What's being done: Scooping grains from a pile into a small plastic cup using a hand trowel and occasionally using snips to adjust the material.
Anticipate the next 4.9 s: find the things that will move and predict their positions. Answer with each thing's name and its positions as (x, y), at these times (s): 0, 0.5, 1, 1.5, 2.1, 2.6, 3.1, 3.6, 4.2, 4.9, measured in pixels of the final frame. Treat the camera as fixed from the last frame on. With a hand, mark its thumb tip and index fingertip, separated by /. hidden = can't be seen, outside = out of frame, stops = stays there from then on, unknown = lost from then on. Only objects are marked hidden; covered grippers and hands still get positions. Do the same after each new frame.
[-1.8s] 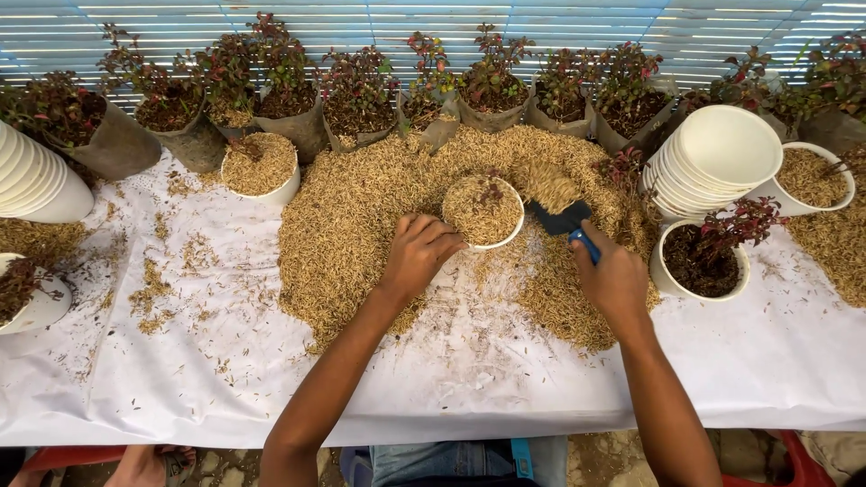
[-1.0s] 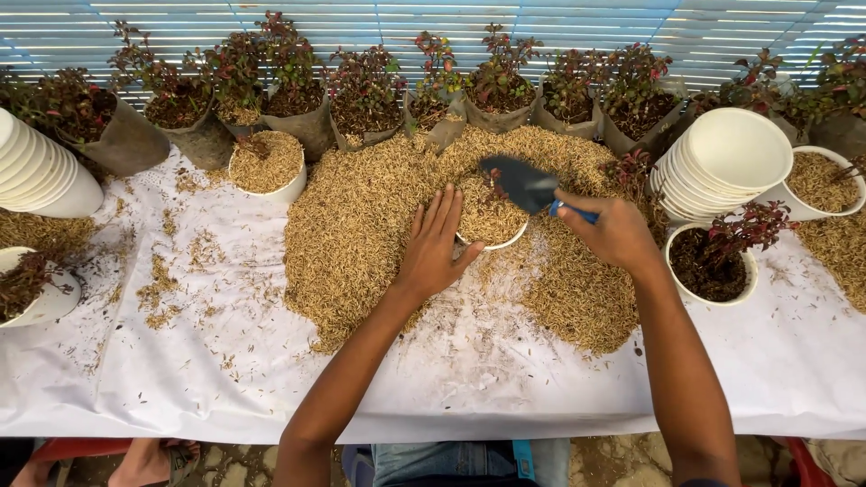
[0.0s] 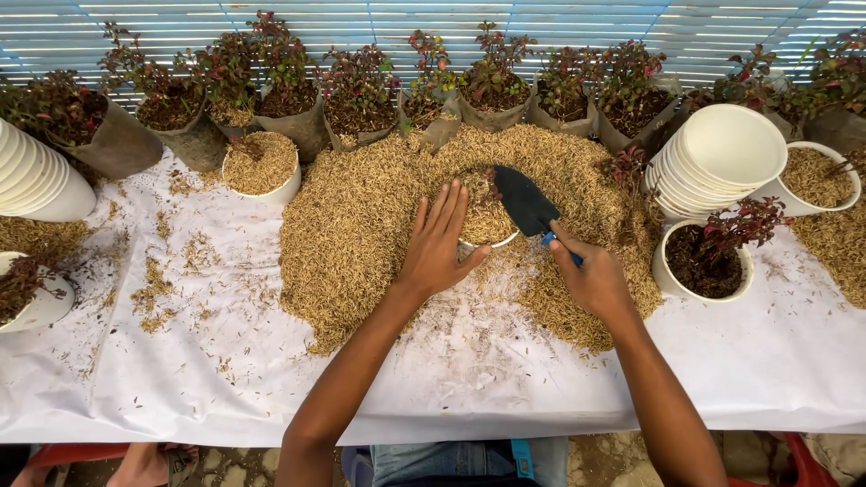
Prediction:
blue-handled hand trowel: (539, 222) (576, 234) (551, 236) (566, 222) (586, 198) (551, 216) (543, 227) (550, 220) (550, 248) (529, 274)
left hand: (492, 246)/(468, 190) (453, 225)/(446, 189) (449, 232)/(450, 225) (469, 247)/(466, 239) (491, 248)/(481, 247) (493, 245)/(483, 247) (494, 249)/(486, 246) (503, 241)/(481, 188) (504, 249)/(480, 191) (459, 228)/(445, 186)
right hand: (554, 247)/(550, 231) (592, 260)/(587, 247) (562, 259)/(557, 243) (575, 248)/(577, 228) (599, 229)/(606, 204) (567, 245)/(563, 224) (563, 257)/(555, 236) (566, 252)/(562, 229) (572, 284)/(566, 262) (549, 307)/(543, 285)

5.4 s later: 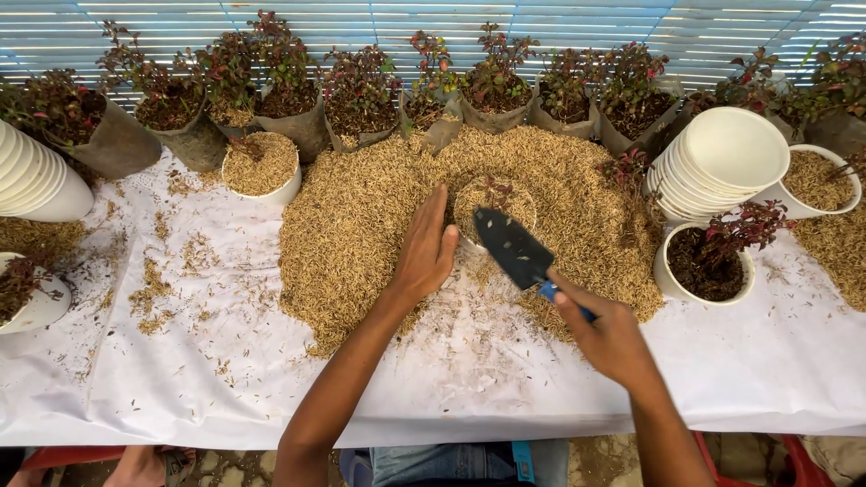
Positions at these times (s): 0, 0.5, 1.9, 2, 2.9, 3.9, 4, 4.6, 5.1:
blue-handled hand trowel: (533, 271) (555, 215) (533, 180) (537, 185) (567, 225) (547, 277) (535, 274) (572, 291) (553, 251)
left hand: (453, 225)/(444, 185) (484, 229)/(476, 191) (481, 218)/(473, 178) (488, 224)/(480, 185) (498, 240)/(481, 196) (461, 234)/(445, 197) (454, 231)/(442, 198) (474, 237)/(451, 213) (474, 239)/(453, 220)
right hand: (564, 306)/(549, 285) (579, 241)/(570, 219) (566, 184)/(550, 174) (572, 192)/(557, 181) (595, 253)/(590, 236) (573, 317)/(574, 285) (559, 310)/(561, 281) (601, 324)/(598, 298) (554, 281)/(561, 269)

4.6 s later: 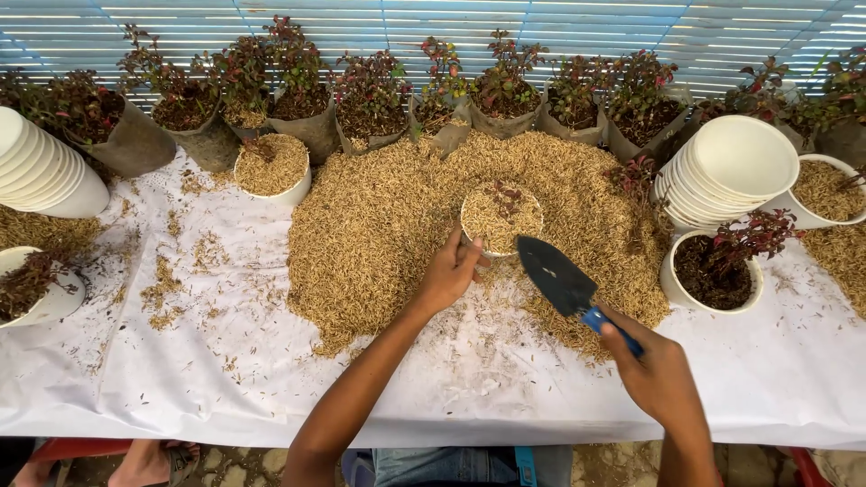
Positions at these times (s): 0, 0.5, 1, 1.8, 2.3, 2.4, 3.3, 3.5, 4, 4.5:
blue-handled hand trowel: (578, 298) (560, 258) (547, 249) stops
white cup with husks and seedling: (502, 219) (502, 220) (497, 220) (492, 217) (458, 201) (429, 192) (230, 235) (235, 237) (251, 236) (254, 234)
left hand: (480, 242)/(458, 218) (480, 244)/(460, 225) (481, 243)/(460, 225) (479, 245)/(453, 220) (439, 229)/(422, 200) (410, 220)/(390, 188) (216, 267)/(188, 256) (223, 268)/(198, 256) (238, 264)/(226, 252) (258, 289)/(260, 290)
right hand: (606, 330)/(604, 305) (560, 287)/(567, 275) (546, 218)/(532, 225) (532, 240)/(524, 226) (518, 252)/(509, 234) (517, 252)/(508, 236) (509, 256)/(503, 241) (509, 255)/(505, 240) (505, 258)/(501, 242) (547, 243)/(551, 243)

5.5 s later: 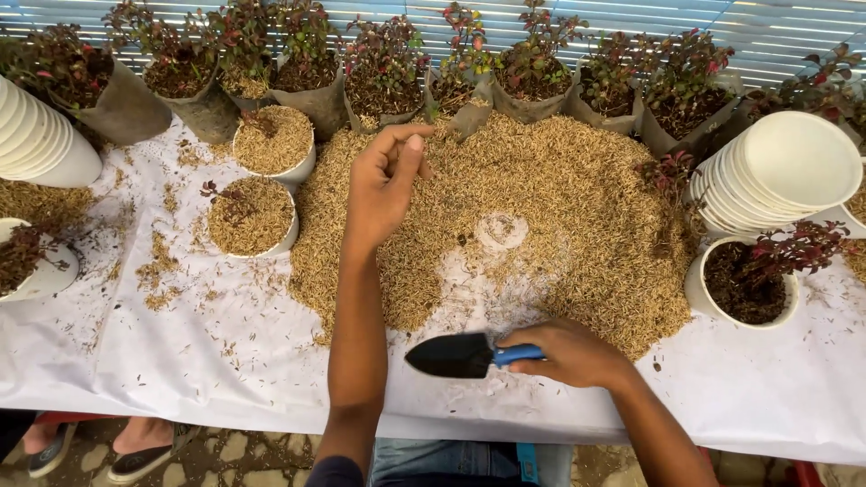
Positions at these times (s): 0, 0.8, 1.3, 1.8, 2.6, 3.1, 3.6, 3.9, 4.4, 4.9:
blue-handled hand trowel: (476, 356) (547, 235) (508, 257) (531, 242) (559, 218) (464, 323) (489, 254) (541, 233) (578, 224) (451, 321)
left hand: (416, 143)/(432, 132) (398, 152)/(415, 139) (420, 155)/(436, 144) (419, 157)/(437, 145) (407, 156)/(426, 142) (383, 156)/(400, 140) (372, 152)/(390, 137) (377, 154)/(394, 140) (382, 155)/(400, 141) (387, 155)/(406, 140)
right hand: (511, 362)/(502, 354) (571, 269)/(561, 274) (517, 272)/(520, 277) (550, 262)/(544, 268) (579, 245)/(563, 249) (500, 325)/(488, 323) (509, 277)/(506, 273) (562, 256)/(553, 259) (602, 255)/(579, 260) (487, 334)/(480, 324)

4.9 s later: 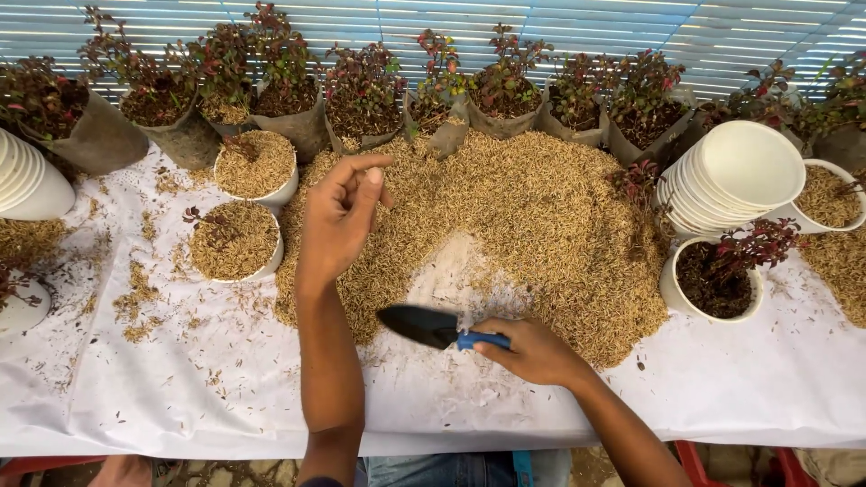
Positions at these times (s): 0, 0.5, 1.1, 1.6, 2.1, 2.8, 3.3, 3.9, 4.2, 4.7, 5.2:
blue-handled hand trowel: (445, 333) (516, 246) (575, 230) (467, 332) (555, 275) (606, 261) (465, 312) (556, 238) (591, 236) (474, 355) (549, 286)
left hand: (374, 175)/(393, 160) (379, 178)/(397, 164) (381, 178)/(399, 164) (385, 180)/(399, 163) (381, 179)/(399, 163) (382, 179)/(400, 165) (394, 180)/(412, 165) (391, 182)/(409, 167) (395, 184)/(413, 169) (398, 179)/(413, 166) (392, 183)/(410, 168)
right hand: (479, 344)/(471, 335) (542, 268)/(534, 277) (599, 258)/(586, 270) (496, 356)/(491, 356) (582, 299)/(573, 305) (633, 293)/(627, 301) (488, 341)/(485, 329) (573, 269)/(564, 263) (611, 268)/(598, 267) (497, 391)/(490, 378) (562, 318)/(566, 315)

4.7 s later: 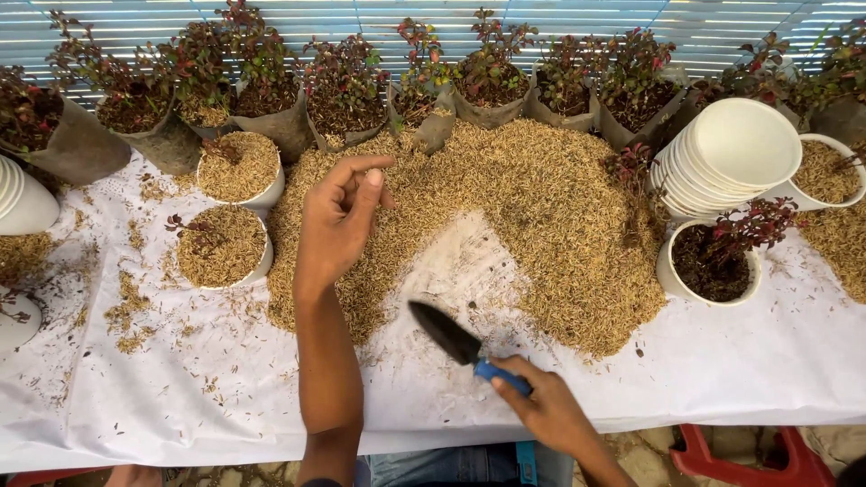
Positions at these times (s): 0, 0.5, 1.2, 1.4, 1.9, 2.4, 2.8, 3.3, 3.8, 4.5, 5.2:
blue-handled hand trowel: (468, 352) (542, 277) (547, 284) stops
empty white plastic cup: (747, 142) (747, 142) (747, 142) (747, 142) (748, 140) (748, 143) (749, 142) (747, 144) (758, 130) (474, 226) (477, 199)
left hand: (379, 177)/(395, 162) (373, 181)/(391, 165) (372, 177)/(388, 159) (375, 179)/(391, 163) (387, 178)/(402, 163) (387, 177)/(400, 163) (388, 176)/(401, 163) (394, 178)/(406, 163) (386, 179)/(400, 163) (438, 274)/(419, 170) (496, 241)/(456, 157)
right hand: (495, 385)/(487, 372) (558, 308)/(562, 305) (572, 294)/(590, 302) (671, 237)/(689, 236) (711, 170)/(723, 178) (729, 193)/(708, 190) (725, 188)/(710, 176) (708, 175)/(710, 188) (702, 171)/(730, 163) (501, 265)/(493, 265) (494, 230)/(488, 229)

